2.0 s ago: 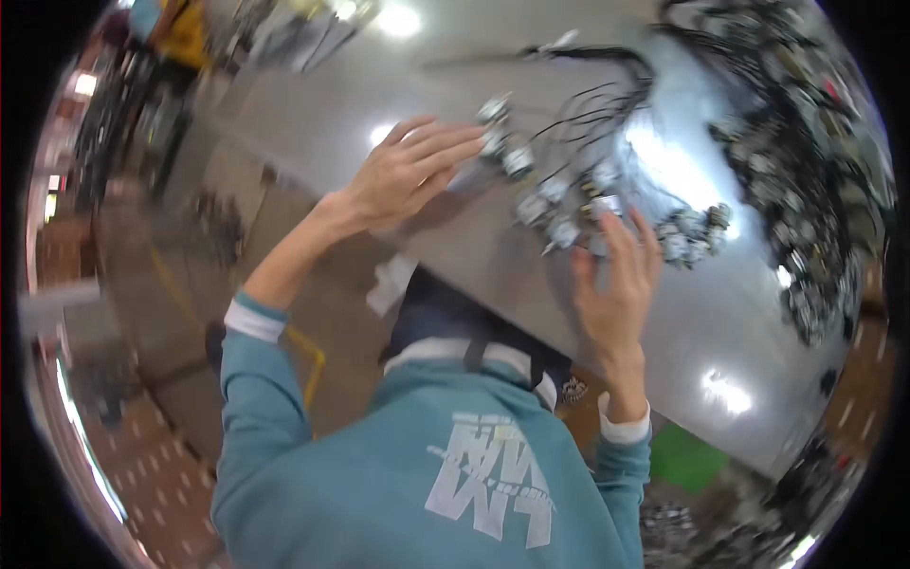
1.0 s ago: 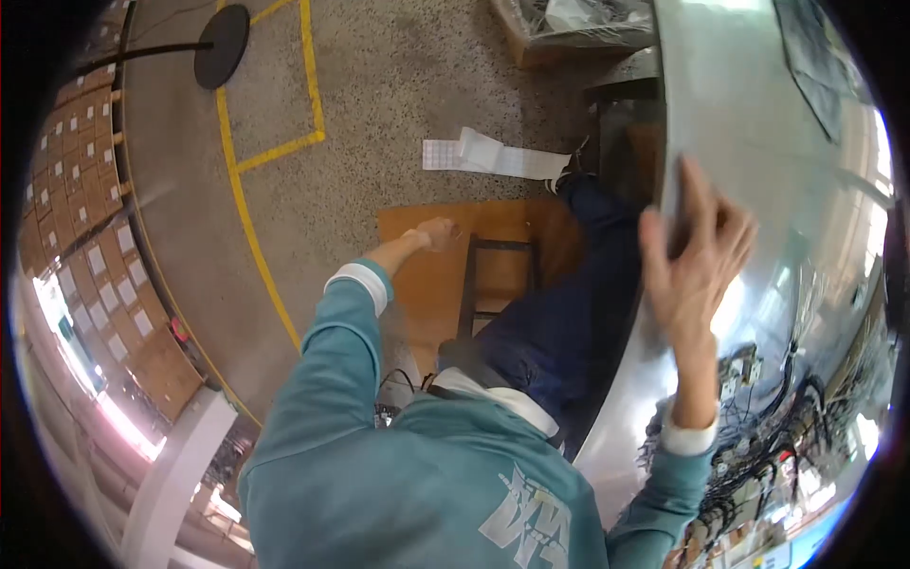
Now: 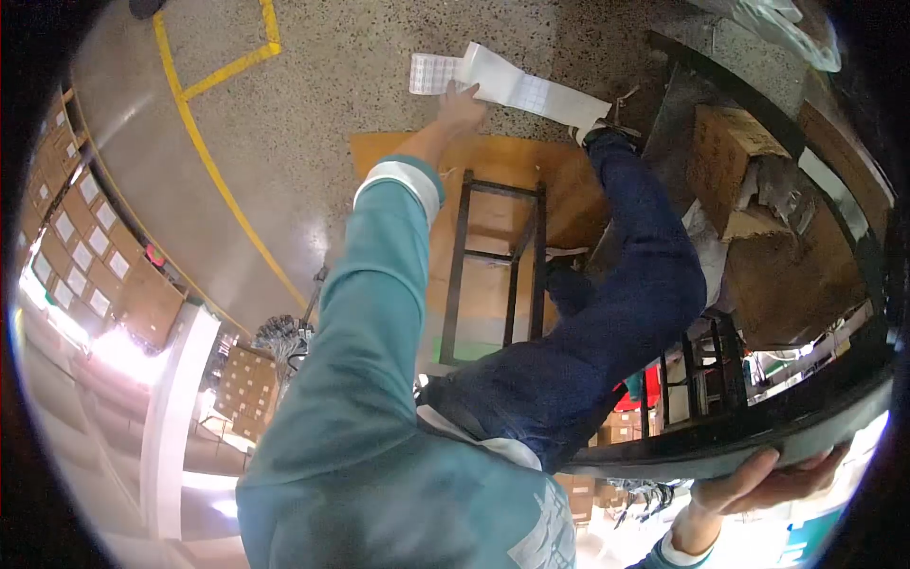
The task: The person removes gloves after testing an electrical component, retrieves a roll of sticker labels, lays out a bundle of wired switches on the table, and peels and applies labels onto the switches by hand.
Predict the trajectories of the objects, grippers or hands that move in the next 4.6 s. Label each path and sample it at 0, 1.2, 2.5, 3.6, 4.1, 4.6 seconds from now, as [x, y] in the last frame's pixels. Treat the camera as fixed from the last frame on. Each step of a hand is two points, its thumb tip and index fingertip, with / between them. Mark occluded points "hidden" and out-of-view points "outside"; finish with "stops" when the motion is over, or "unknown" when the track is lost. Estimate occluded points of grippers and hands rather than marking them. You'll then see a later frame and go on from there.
white strip of sticker labels: [500, 83] [507, 74] outside [619, 531] outside outside
left hand: [483, 107]/[477, 84] [494, 86]/[486, 77] outside [583, 536]/[636, 535] outside outside
right hand: [774, 454]/[846, 435] [755, 431]/[831, 422] outside [644, 524]/[657, 503] outside [594, 555]/[602, 556]

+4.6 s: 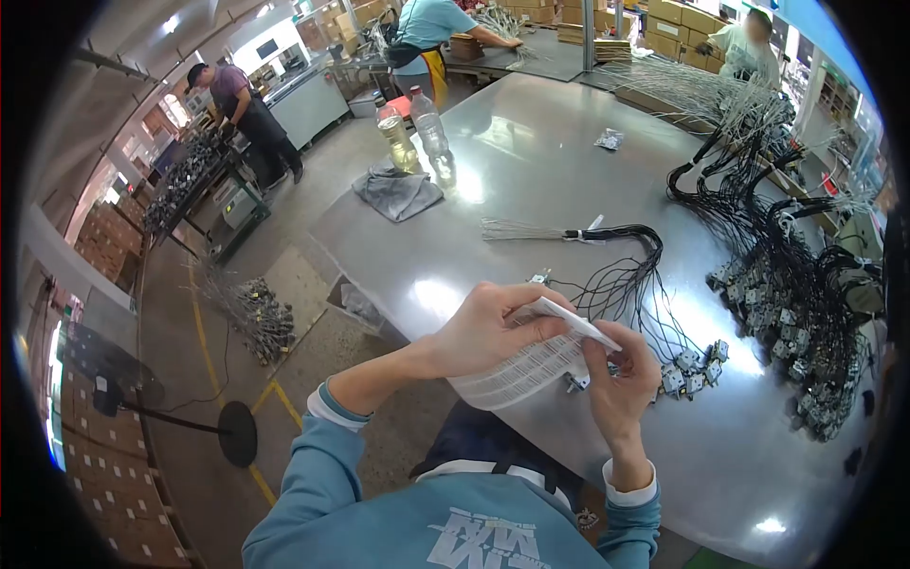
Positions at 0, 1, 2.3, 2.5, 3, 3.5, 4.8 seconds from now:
white strip of sticker labels: [529, 363] [559, 407] [461, 354] [458, 359] [458, 379] [456, 381] [448, 364]
bundle of wired metal switches: [626, 299] [623, 311] [520, 305] [520, 305] [516, 321] [514, 326] [512, 316]
left hand: [562, 330]/[568, 310] [624, 391]/[613, 386] [514, 395]/[510, 389] [510, 402]/[506, 397] [545, 425]/[542, 415] [544, 428]/[544, 415] [521, 378]/[520, 381]
right hand: [586, 341]/[599, 324] [679, 349]/[685, 334] [546, 392]/[542, 387] [543, 399]/[542, 396] [581, 386]/[582, 386] [570, 386]/[573, 385] [537, 400]/[547, 385]

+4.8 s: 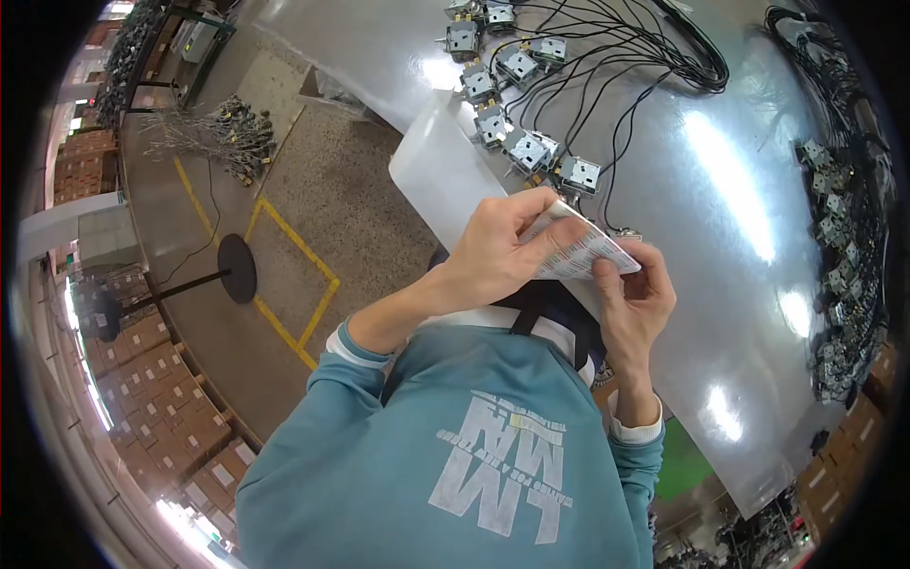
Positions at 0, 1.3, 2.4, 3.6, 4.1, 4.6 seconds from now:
small printed sticker label: hidden [636, 205] [712, 209] [691, 176] [672, 167] [659, 138]
small printed sticker label: hidden hidden [645, 200] [644, 169] [634, 168] [610, 138]
left hand: [583, 232]/[575, 230] [581, 278]/[580, 260] [573, 265]/[573, 248] [559, 286]/[547, 272] stops
right hand: [596, 263]/[613, 241] [586, 265]/[631, 211] [613, 262]/[714, 214] [601, 237]/[692, 180] [598, 234]/[670, 173] [583, 204]/[656, 142]

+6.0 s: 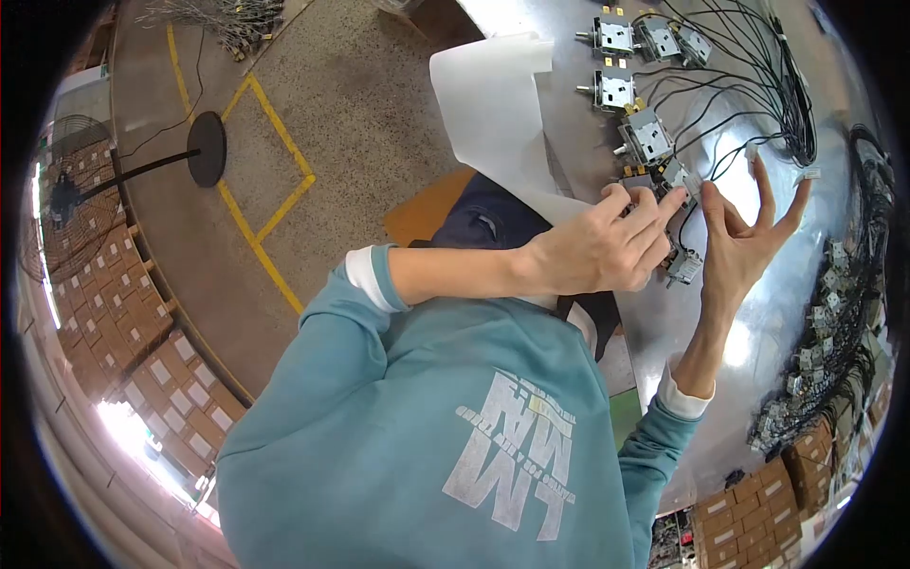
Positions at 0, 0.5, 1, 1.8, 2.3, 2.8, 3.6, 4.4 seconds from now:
white strip of sticker labels: [498, 128] [506, 120] [518, 117] [490, 112] [487, 123] [493, 112] [567, 145] [563, 152]
bundle of wired metal switches: [682, 114] [682, 114] [682, 114] [682, 114] [682, 114] [693, 112] [722, 150] [729, 155]
small printed sticker label: [809, 174] [803, 168] [815, 152] [811, 119] [725, 85] [788, 200] hidden hidden
small printed sticker label: [751, 151] [744, 131] [735, 107] [763, 83] hidden hidden hidden hidden
left hand: [654, 243]/[630, 229] [653, 232]/[650, 212] [649, 247]/[641, 216] [631, 206]/[612, 191] [602, 225]/[587, 213] [622, 218]/[608, 203] [677, 270]/[689, 244] [666, 282]/[673, 259]
right hand: [709, 186]/[797, 180] [696, 186]/[796, 166] [693, 153]/[806, 156] [668, 133]/[803, 121] [622, 136]/[728, 82] [715, 231]/[789, 193] [764, 243]/[781, 201] [737, 235]/[801, 222]

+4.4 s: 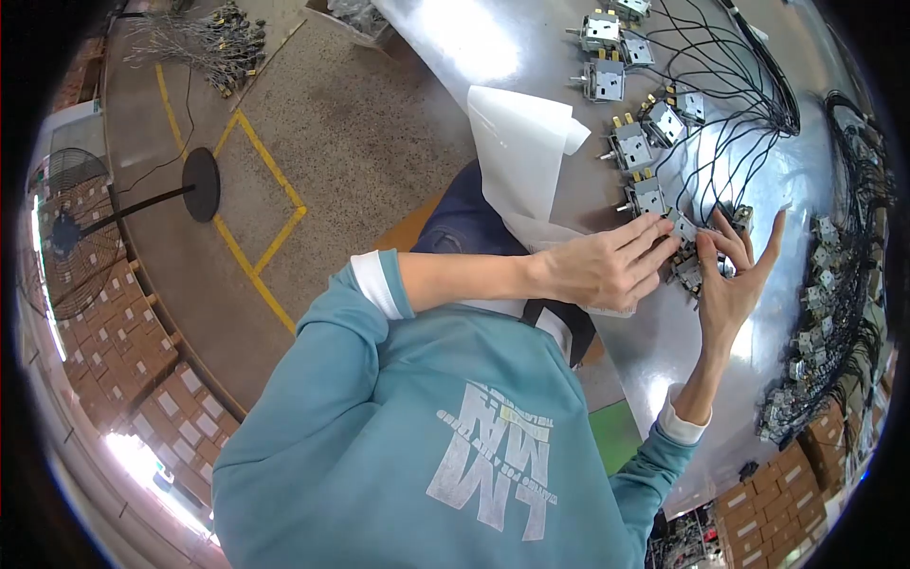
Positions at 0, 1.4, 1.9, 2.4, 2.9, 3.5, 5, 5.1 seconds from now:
white strip of sticker labels: [519, 171] [529, 172] [529, 175] [524, 166] [518, 149] [517, 149] [510, 157] [506, 150]
bundle of wired metal switches: [690, 149] [671, 105] [671, 105] [671, 105] [671, 105] [671, 105] [671, 105] [692, 79]
left hand: [635, 288]/[641, 264] [615, 290]/[619, 260] [612, 286]/[617, 261] [619, 266]/[623, 239] [616, 201]/[610, 183] [628, 195]/[625, 168] [619, 198]/[621, 170] [619, 205]/[620, 179]
right hand: [705, 231]/[775, 207] [659, 196]/[734, 179] [659, 197]/[731, 179] [677, 176]/[731, 157] [664, 149]/[666, 149] [715, 126]/[711, 125] [705, 98]/[715, 102] [690, 113]/[702, 96]

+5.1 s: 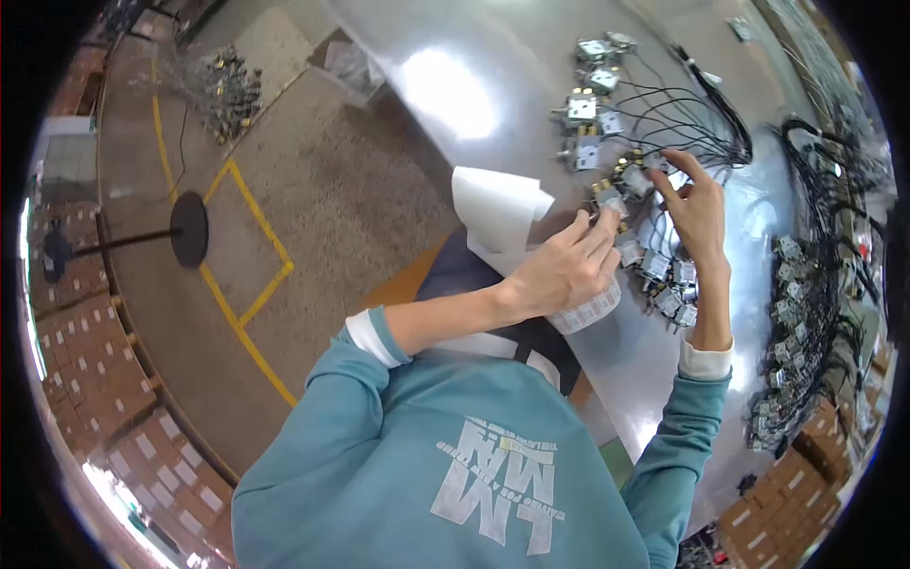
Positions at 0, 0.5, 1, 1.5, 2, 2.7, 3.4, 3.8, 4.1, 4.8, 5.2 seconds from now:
white strip of sticker labels: [500, 220] [548, 263] [556, 277] [569, 211] [523, 237] [611, 317] [651, 334] [664, 340] [656, 350] [559, 249] [567, 253]
bundle of wired metal switches: [654, 154] [691, 165] [728, 202] [790, 169] stops
small printed sticker label: hidden hidden hidden hidden hidden hidden hidden [789, 252] [812, 253] [796, 185] [789, 188]
left hand: [597, 262]/[596, 240] [602, 201]/[599, 179] [597, 225]/[604, 207] [611, 175]/[622, 173] [574, 195]/[543, 189] [643, 283]/[644, 271] [682, 288]/[668, 292] [691, 293]/[671, 298] [689, 317]/[659, 312] [669, 282]/[667, 268] [684, 284]/[687, 260]
right hand: [654, 175]/[664, 158] [630, 172]/[637, 148] [630, 221]/[639, 198] [599, 226]/[635, 196] [573, 236]/[575, 246] [665, 305]/[668, 296] [702, 305]/[745, 267] [717, 292]/[780, 260] [739, 279]/[799, 258] [722, 227]/[791, 187] [724, 231]/[790, 189]

